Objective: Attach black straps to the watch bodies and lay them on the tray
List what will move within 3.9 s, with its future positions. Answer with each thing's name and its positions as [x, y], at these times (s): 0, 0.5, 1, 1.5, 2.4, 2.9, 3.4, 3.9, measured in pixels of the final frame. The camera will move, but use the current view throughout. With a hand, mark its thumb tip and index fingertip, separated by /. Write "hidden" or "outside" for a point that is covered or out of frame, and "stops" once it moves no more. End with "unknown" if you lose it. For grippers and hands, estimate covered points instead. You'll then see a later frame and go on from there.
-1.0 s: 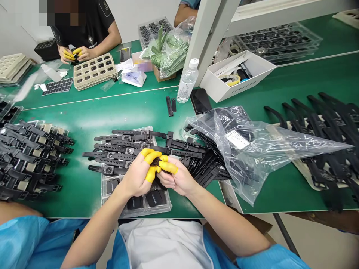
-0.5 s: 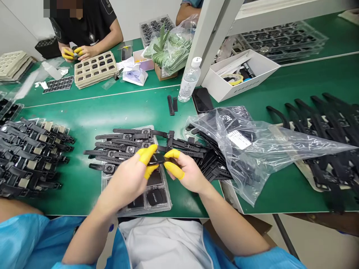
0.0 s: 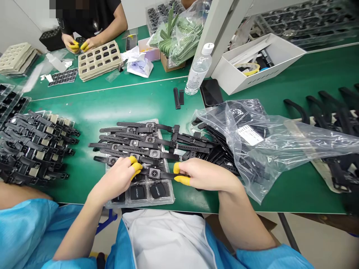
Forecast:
black smartwatch body: hidden [135, 175] [134, 166] [156, 155] [157, 156] [156, 155] [156, 157] [151, 156]
pair of black watch straps: hidden [187, 139] [176, 154] [167, 170] [167, 168] [169, 166] [169, 168] [174, 173]
left hand: [133, 169]/[140, 170] [134, 180]/[135, 174] [139, 169]/[141, 164] [151, 158]/[165, 147] [154, 162]/[165, 149] [154, 161]/[165, 146] [153, 162]/[161, 153] [156, 159]/[155, 155]
right hand: [176, 179]/[182, 182] [190, 137]/[188, 136] [175, 148]/[170, 149] [160, 162]/[158, 166] [159, 157]/[163, 164] [162, 154]/[166, 161] [160, 156]/[162, 164] [161, 157]/[160, 163]

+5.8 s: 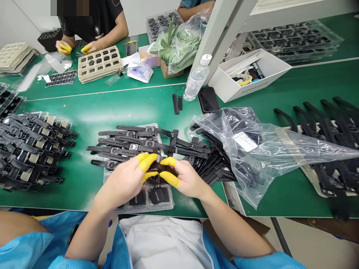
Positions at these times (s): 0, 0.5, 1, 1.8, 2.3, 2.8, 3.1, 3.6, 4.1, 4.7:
black smartwatch body: [155, 166] [135, 183] [136, 180] stops
black smartwatch body: [114, 181] [114, 182] [115, 182] [141, 146] [145, 152] [146, 149] [147, 151] [136, 149] [145, 150] [148, 153]
pair of black watch straps: [167, 168] [147, 185] [150, 183] stops
pair of black watch straps: hidden hidden [176, 136] [156, 158] [157, 166] [158, 160] [160, 161] [160, 166] [154, 164] [154, 166]
left hand: [145, 169]/[156, 156] [119, 179]/[124, 179] [107, 192]/[109, 193] [140, 152]/[146, 138] [142, 156]/[155, 143] [144, 155]/[152, 141] [146, 157]/[153, 144] [140, 149]/[137, 145] [144, 153]/[152, 142] [146, 159]/[155, 144]
right hand: [158, 172]/[159, 169] [155, 187]/[156, 188] [176, 134]/[179, 133] [150, 151]/[150, 153] [147, 157]/[148, 163] [151, 152]/[153, 157] [150, 151]/[155, 159] [148, 151]/[150, 160] [146, 157]/[149, 161] [149, 155]/[154, 159]

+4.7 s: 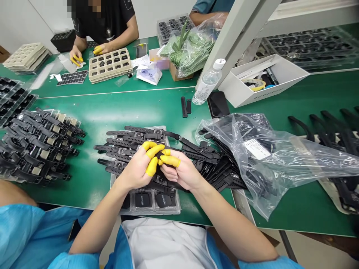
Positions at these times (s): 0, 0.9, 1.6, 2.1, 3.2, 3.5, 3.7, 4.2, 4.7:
black smartwatch body: [159, 155] [117, 187] [120, 182] stops
black smartwatch body: [164, 200] hidden hidden [166, 200] [156, 157] [156, 158] [150, 156] [135, 144] [156, 157]
pair of black watch straps: [164, 168] [131, 189] [134, 187] stops
pair of black watch straps: hidden hidden [186, 143] hidden [168, 169] [169, 172] [171, 172] [155, 171] [162, 174]
left hand: [156, 161]/[166, 147] [103, 181]/[110, 180] [164, 213]/[162, 213] [163, 206]/[161, 209] [154, 163]/[165, 149] [153, 162]/[163, 152] [156, 161]/[158, 149] [140, 144]/[140, 137] [153, 160]/[165, 148]
right hand: [160, 157]/[163, 162] [141, 191]/[144, 192] [186, 145]/[188, 142] unknown

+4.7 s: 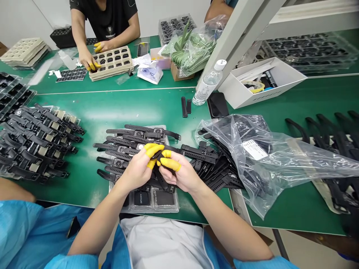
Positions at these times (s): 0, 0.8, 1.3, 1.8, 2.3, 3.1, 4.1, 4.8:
black smartwatch body: [156, 155] [161, 159] [162, 201] [164, 199] stops
black smartwatch body: [142, 198] [142, 198] [142, 199] [143, 199] [143, 201] [157, 154] [155, 156] [160, 157]
pair of black watch straps: [162, 172] [173, 163] [180, 207] [183, 206] stops
pair of black watch straps: hidden hidden hidden [190, 150] [203, 141] [169, 167] [177, 176] [166, 171]
left hand: [153, 158]/[165, 147] [152, 164]/[165, 145] [137, 192]/[144, 196] [135, 205]/[135, 207] [136, 202]/[138, 208] [155, 156]/[167, 146] [161, 159]/[160, 153] [156, 160]/[170, 149]
right hand: [161, 158]/[161, 161] [164, 164]/[164, 163] [188, 211]/[187, 212] [193, 152]/[192, 148] [196, 143]/[200, 141] [163, 157]/[162, 162] [166, 157]/[163, 164] [162, 162]/[162, 167]

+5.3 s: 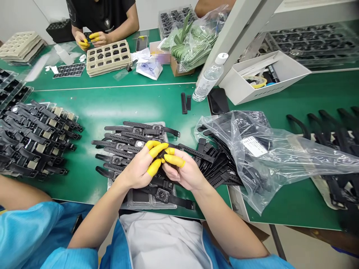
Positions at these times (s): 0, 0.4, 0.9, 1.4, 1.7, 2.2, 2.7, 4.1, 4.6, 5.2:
black smartwatch body: [160, 154] [161, 156] [141, 184] [141, 196] stops
black smartwatch body: hidden hidden hidden hidden [121, 197] [119, 198] [159, 153] [157, 153] [134, 138] [161, 155]
pair of black watch straps: [167, 168] [166, 171] [156, 185] [158, 204] stops
pair of black watch straps: hidden hidden hidden [192, 155] [198, 156] [230, 157] [169, 169] [176, 170] [150, 161] [165, 167]
left hand: [158, 160]/[170, 145] [161, 163]/[172, 148] [115, 184]/[129, 179] [120, 193]/[122, 192] [115, 204]/[115, 205] [111, 205]/[112, 208] [155, 156]/[169, 145] [161, 158]/[160, 151] [141, 137]/[139, 131] [157, 159]/[170, 145]
right hand: [164, 155]/[164, 159] [163, 157]/[164, 162] [165, 190]/[164, 191] [175, 196]/[176, 191] [209, 160]/[211, 156] [237, 148]/[236, 150] [162, 159]/[162, 164] [168, 153]/[165, 157] [164, 157]/[166, 158] [165, 156]/[166, 161]

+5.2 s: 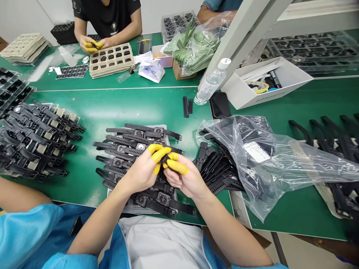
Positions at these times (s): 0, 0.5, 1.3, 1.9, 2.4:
black smartwatch body: [163, 159] [164, 161] [117, 204] [114, 206] [114, 206]
pair of black watch straps: [167, 171] [168, 175] [131, 205] [135, 210] [135, 210]
left hand: [159, 163]/[173, 149] [163, 168]/[173, 155] [95, 201]/[107, 200] [108, 215]/[102, 224] [98, 220]/[103, 214]
right hand: [167, 160]/[168, 165] [166, 162]/[166, 167] [143, 207]/[145, 209] [157, 207]/[154, 200] [195, 181]/[190, 176]

